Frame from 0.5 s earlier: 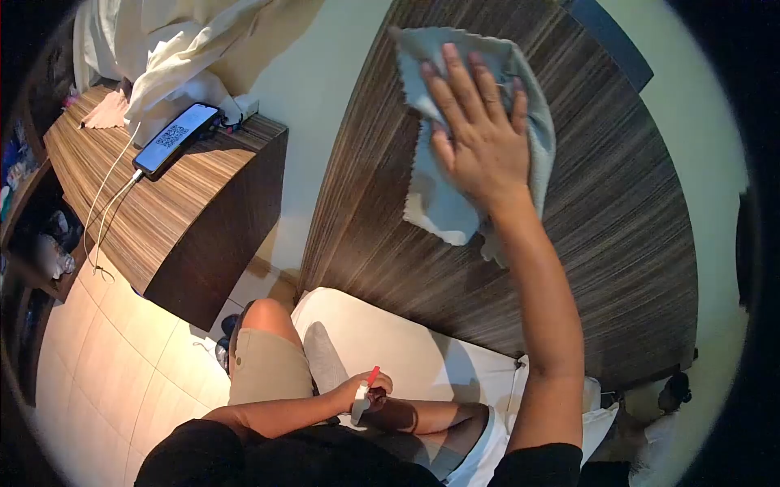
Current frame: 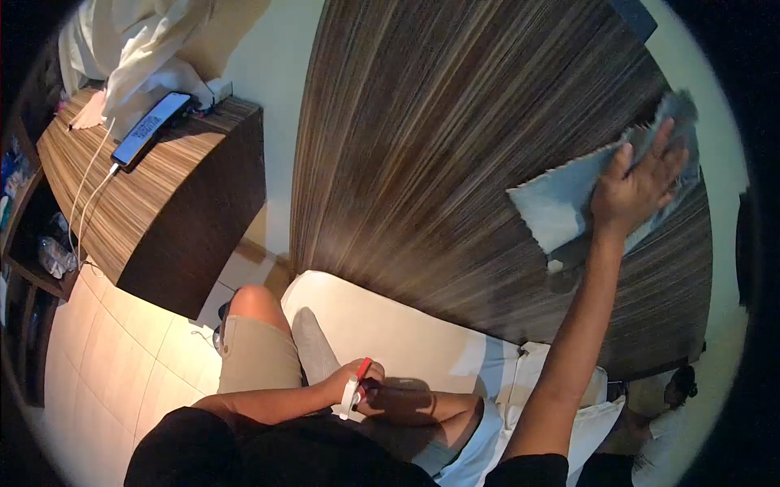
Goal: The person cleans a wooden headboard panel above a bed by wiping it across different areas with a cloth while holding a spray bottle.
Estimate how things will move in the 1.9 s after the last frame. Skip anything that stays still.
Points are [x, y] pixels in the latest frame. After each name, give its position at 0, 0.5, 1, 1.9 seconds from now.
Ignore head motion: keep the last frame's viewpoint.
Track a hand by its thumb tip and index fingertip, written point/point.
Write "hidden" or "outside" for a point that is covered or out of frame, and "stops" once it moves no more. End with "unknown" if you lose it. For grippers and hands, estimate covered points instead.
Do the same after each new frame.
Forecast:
light blue cleaning cloth: [606, 197] [560, 249] [418, 153] [426, 222]
right hand: [618, 142]/[659, 114] [577, 218]/[618, 213] [394, 132]/[441, 85] [402, 225]/[399, 194]

